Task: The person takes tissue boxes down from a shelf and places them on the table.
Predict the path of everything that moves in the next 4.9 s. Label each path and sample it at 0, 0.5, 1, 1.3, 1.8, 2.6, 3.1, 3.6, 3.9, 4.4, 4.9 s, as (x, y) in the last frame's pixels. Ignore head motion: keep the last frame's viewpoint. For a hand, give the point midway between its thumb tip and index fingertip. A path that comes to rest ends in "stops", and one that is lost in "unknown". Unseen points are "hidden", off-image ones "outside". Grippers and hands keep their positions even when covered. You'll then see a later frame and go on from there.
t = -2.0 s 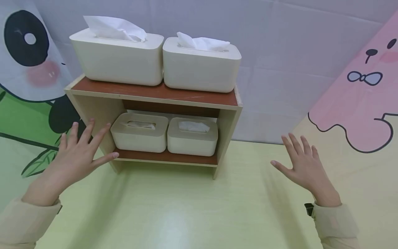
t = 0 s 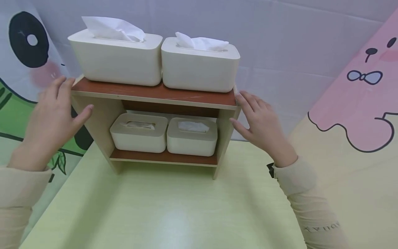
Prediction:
small wooden shelf with brown boards: (158, 121) (159, 121) (158, 121) (158, 121) (158, 121) (163, 121) (173, 126) (186, 133) (191, 132) (194, 127) (195, 128)
left hand: (77, 93) (78, 92) (77, 89) (77, 89) (78, 89) (83, 91) (90, 97) (102, 106) (109, 106) (118, 101) (117, 101)
right hand: (228, 108) (223, 105) (224, 104) (224, 104) (223, 103) (227, 104) (239, 107) (254, 112) (259, 112) (261, 110) (261, 109)

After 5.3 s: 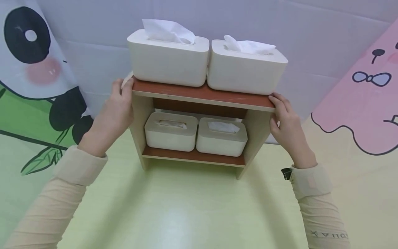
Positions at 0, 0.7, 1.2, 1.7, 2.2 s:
left hand: (126, 90) (135, 89) stops
right hand: (266, 105) (264, 106) (269, 97) (270, 69) (259, 57)

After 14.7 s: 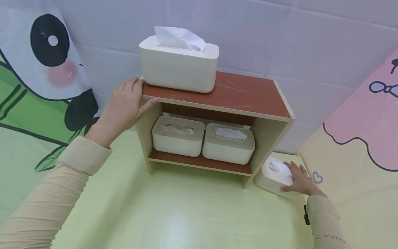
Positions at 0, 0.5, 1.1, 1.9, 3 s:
right hand: (276, 175) (283, 174) (285, 173) (290, 166) (299, 134)

